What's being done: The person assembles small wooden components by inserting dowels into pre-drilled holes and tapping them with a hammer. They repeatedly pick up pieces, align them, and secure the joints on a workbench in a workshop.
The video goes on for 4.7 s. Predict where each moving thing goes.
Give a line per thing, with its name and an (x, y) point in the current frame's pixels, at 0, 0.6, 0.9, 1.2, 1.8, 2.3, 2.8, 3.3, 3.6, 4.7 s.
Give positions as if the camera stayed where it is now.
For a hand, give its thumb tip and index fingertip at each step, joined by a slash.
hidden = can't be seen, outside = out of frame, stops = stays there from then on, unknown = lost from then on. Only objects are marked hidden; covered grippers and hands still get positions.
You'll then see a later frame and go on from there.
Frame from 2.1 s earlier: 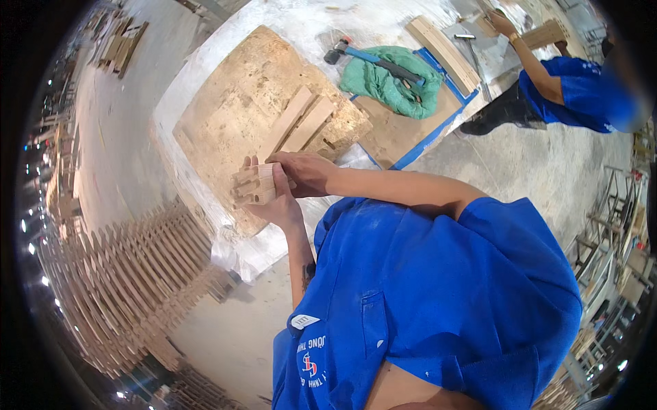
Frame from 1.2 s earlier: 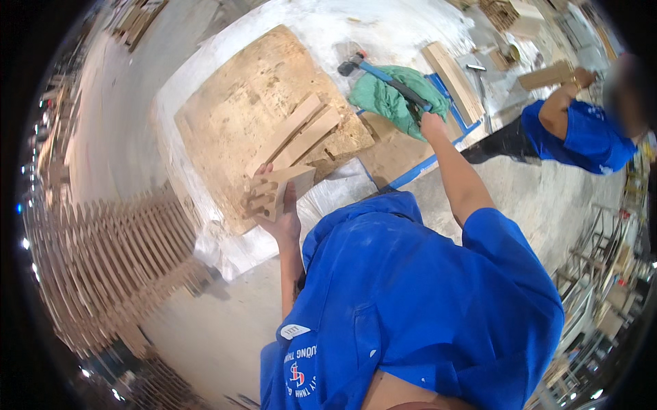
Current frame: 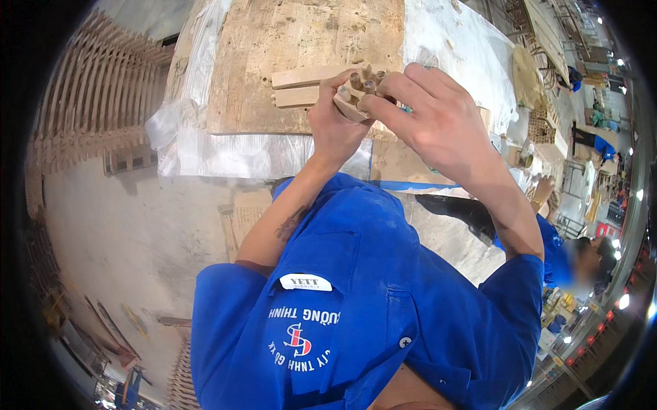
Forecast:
bundle of curved wooden slats: (358, 94) (360, 98) (359, 101) (353, 103) (345, 88) (348, 74) (331, 83) outside outside (377, 4)
small wooden dowel: (368, 102) (358, 95) (355, 98) hidden hidden hidden hidden hidden hidden hidden
left hand: (383, 107)/(350, 74) (385, 109)/(354, 76) (380, 107)/(351, 76) (380, 111)/(349, 77) (371, 94)/(335, 70) (375, 83)/(341, 39) (355, 137)/(381, 134) outside outside (355, 7)/outside
right hand: (394, 120)/(382, 106) (382, 111)/(375, 100) (381, 117)/(374, 106) (376, 111)/(367, 101) (419, 109)/(423, 72) (369, 119)/(330, 128) (345, 42)/(304, 47) outside outside (381, 13)/(382, 12)

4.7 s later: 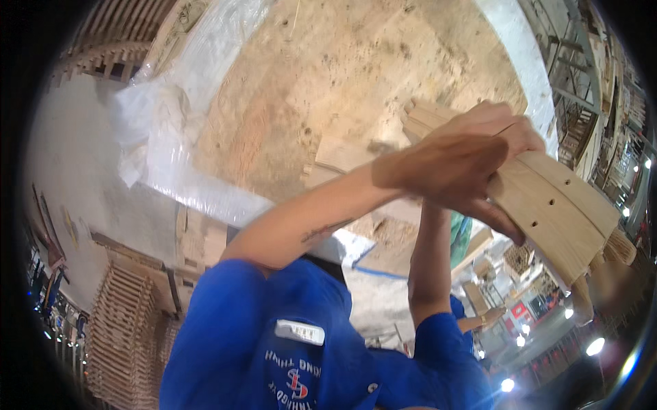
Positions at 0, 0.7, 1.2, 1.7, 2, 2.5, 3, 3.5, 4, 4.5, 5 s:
bundle of curved wooden slats: (524, 184) (503, 210) (433, 285) (416, 330) (407, 293) (404, 297) (412, 300) (411, 299) (402, 283) (407, 294) (404, 297)
left hand: (512, 238)/(536, 158) (421, 317)/(435, 291) (441, 349)/(472, 327) (408, 359)/(452, 334) (387, 362)/(468, 334) (412, 368)/(443, 369) (414, 366)/(429, 368) (414, 363)/(432, 365) (430, 374)/(445, 371) (431, 366)/(438, 367) (419, 365)/(431, 368)
right hand: (509, 158)/(507, 137) (520, 254)/(521, 209) (405, 263)/(376, 239) (381, 316)/(440, 297) (377, 311)/(428, 276) (374, 308)/(426, 287) (374, 316)/(432, 288) (376, 312)/(435, 287) (369, 297)/(424, 269) (375, 298)/(436, 288) (371, 310)/(433, 284)

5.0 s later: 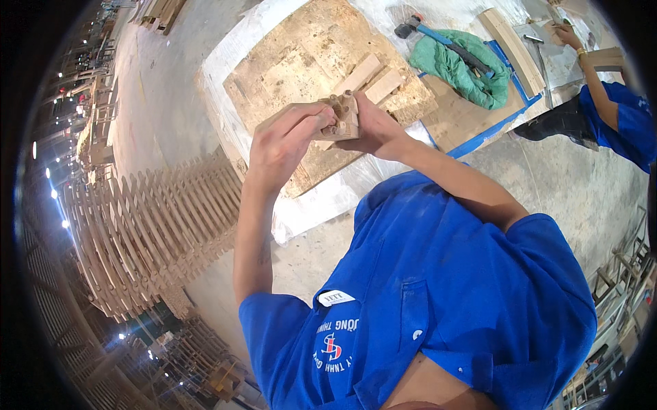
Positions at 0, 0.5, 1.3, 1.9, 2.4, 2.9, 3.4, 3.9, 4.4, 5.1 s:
bundle of curved wooden slats: (340, 119) (336, 118) (339, 121) (338, 117) (337, 119) (340, 127) (351, 130) (349, 117) (351, 107) (338, 108)
blue-handled mallet: (443, 41) (443, 41) (443, 41) (443, 41) (443, 41) (443, 41) (432, 42) (440, 32) (497, 67) (455, 85)
left hand: (317, 125)/(325, 115) (312, 126)/(322, 107) (322, 139)/(315, 128) (326, 145)/(316, 125) (371, 124)/(318, 103) (362, 116)/(321, 110) (374, 121)/(336, 114) (371, 110)/(332, 100) (372, 105)/(332, 95) (365, 107)/(327, 98)
right hand: (337, 145)/(339, 96) (334, 147)/(336, 96) (337, 148)/(341, 101) (341, 146)/(341, 98) (338, 137)/(339, 104) (432, 59)/(436, 40) (444, 52)/(443, 43) (446, 53)/(449, 56) (467, 102)/(469, 90) (448, 117)/(455, 102)

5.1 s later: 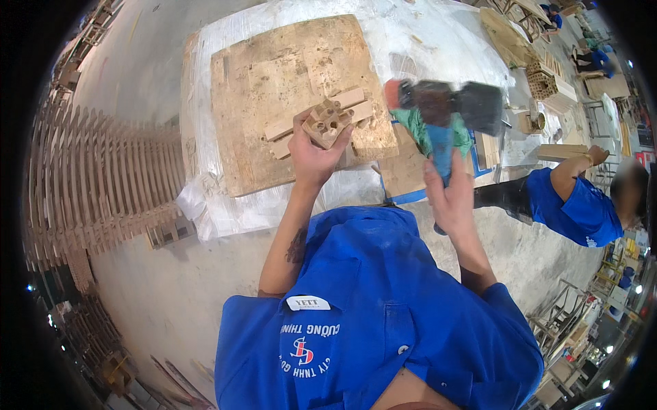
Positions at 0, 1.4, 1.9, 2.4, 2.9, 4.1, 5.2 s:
bundle of curved wooden slats: (327, 124) (251, 73) (256, 71) (246, 78) (211, 113) (359, 115) (366, 114)
blue-handled mallet: (441, 141) (419, 120) (380, 111) (386, 108) (387, 168) (375, 198) (375, 198)
left hand: (353, 132)/(321, 111) (262, 61)/(240, 52) (271, 63)/(249, 52) (264, 72)/(247, 53) (150, 125)/(147, 119) (265, 129)/(281, 123) (354, 168)/(337, 127)
right hand: (426, 165)/(433, 155) (410, 145)/(410, 145) (378, 138)/(382, 135) (386, 129)/(388, 132) (390, 179)/(394, 169) (352, 128)/(365, 101) (332, 130)/(359, 112)

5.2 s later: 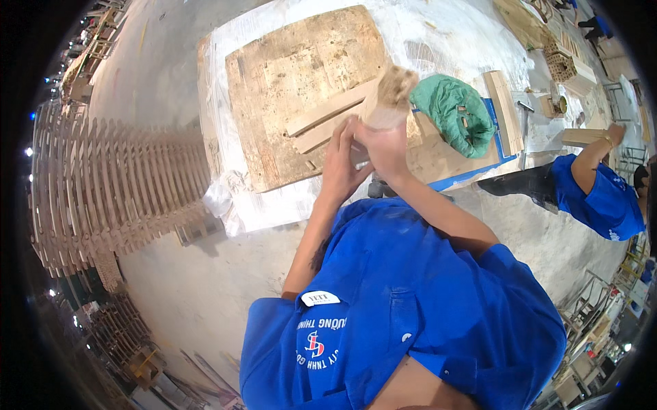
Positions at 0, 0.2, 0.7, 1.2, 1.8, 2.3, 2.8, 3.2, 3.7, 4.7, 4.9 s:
bundle of curved wooden slats: (384, 102) (362, 106) (326, 74) (257, 61) (292, 119) (374, 98) (391, 118) (383, 125) (362, 127) (351, 122) (349, 121)
single curved wooden slat: hidden hidden (345, 66) (358, 60) (350, 53) stops
left hand: (375, 158)/(355, 118) (368, 128)/(348, 101) (337, 88)/(321, 74) (278, 57)/(261, 52) (250, 105)/(271, 99) (321, 146)/(327, 152) (350, 162)/(340, 152) (335, 141)/(333, 134) (349, 133)/(349, 120) (341, 121)/(346, 116) (337, 121)/(342, 117)
right hand: (350, 121)/(377, 101) (354, 85)/(377, 75) (339, 58)/(346, 50) (378, 56)/(375, 58) (286, 118)/(267, 68) (354, 100)/(363, 87) (370, 122)/(382, 107) (357, 135)/(378, 106) (344, 140)/(355, 111) (344, 139)/(346, 106) (341, 139)/(342, 102)

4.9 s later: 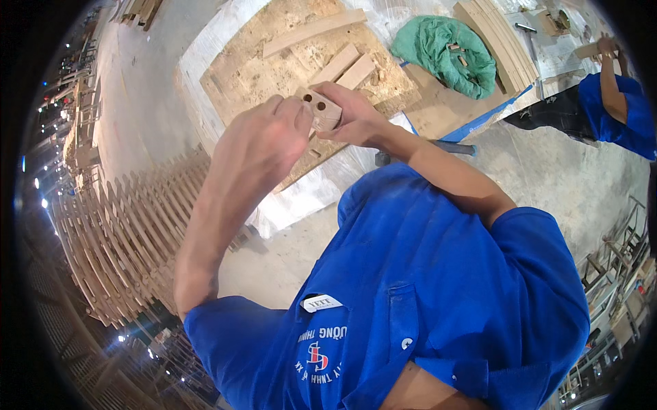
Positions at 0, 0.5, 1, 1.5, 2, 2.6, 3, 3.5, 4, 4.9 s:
bundle of curved wooden slats: (320, 111) (321, 112) (342, 92) (318, 121) (320, 95) (313, 103) (318, 97) (318, 95) (343, 89) (366, 93)
left hand: (291, 129)/(294, 122) (288, 131)/(294, 116) (326, 140)/(301, 95) (327, 151)/(325, 93) (291, 100)/(281, 86) (294, 93)/(287, 83) (302, 85)/(293, 75) (303, 111)/(272, 76) (341, 129)/(333, 113) (326, 113)/(331, 108)
right hand: (318, 133)/(306, 94) (315, 135)/(303, 98) (322, 116)/(333, 77) (331, 149)/(316, 95) (311, 127)/(316, 94) (311, 126)/(311, 99) (312, 123)/(318, 93) (311, 122)/(318, 90) (324, 116)/(330, 92) (339, 114)/(349, 98)

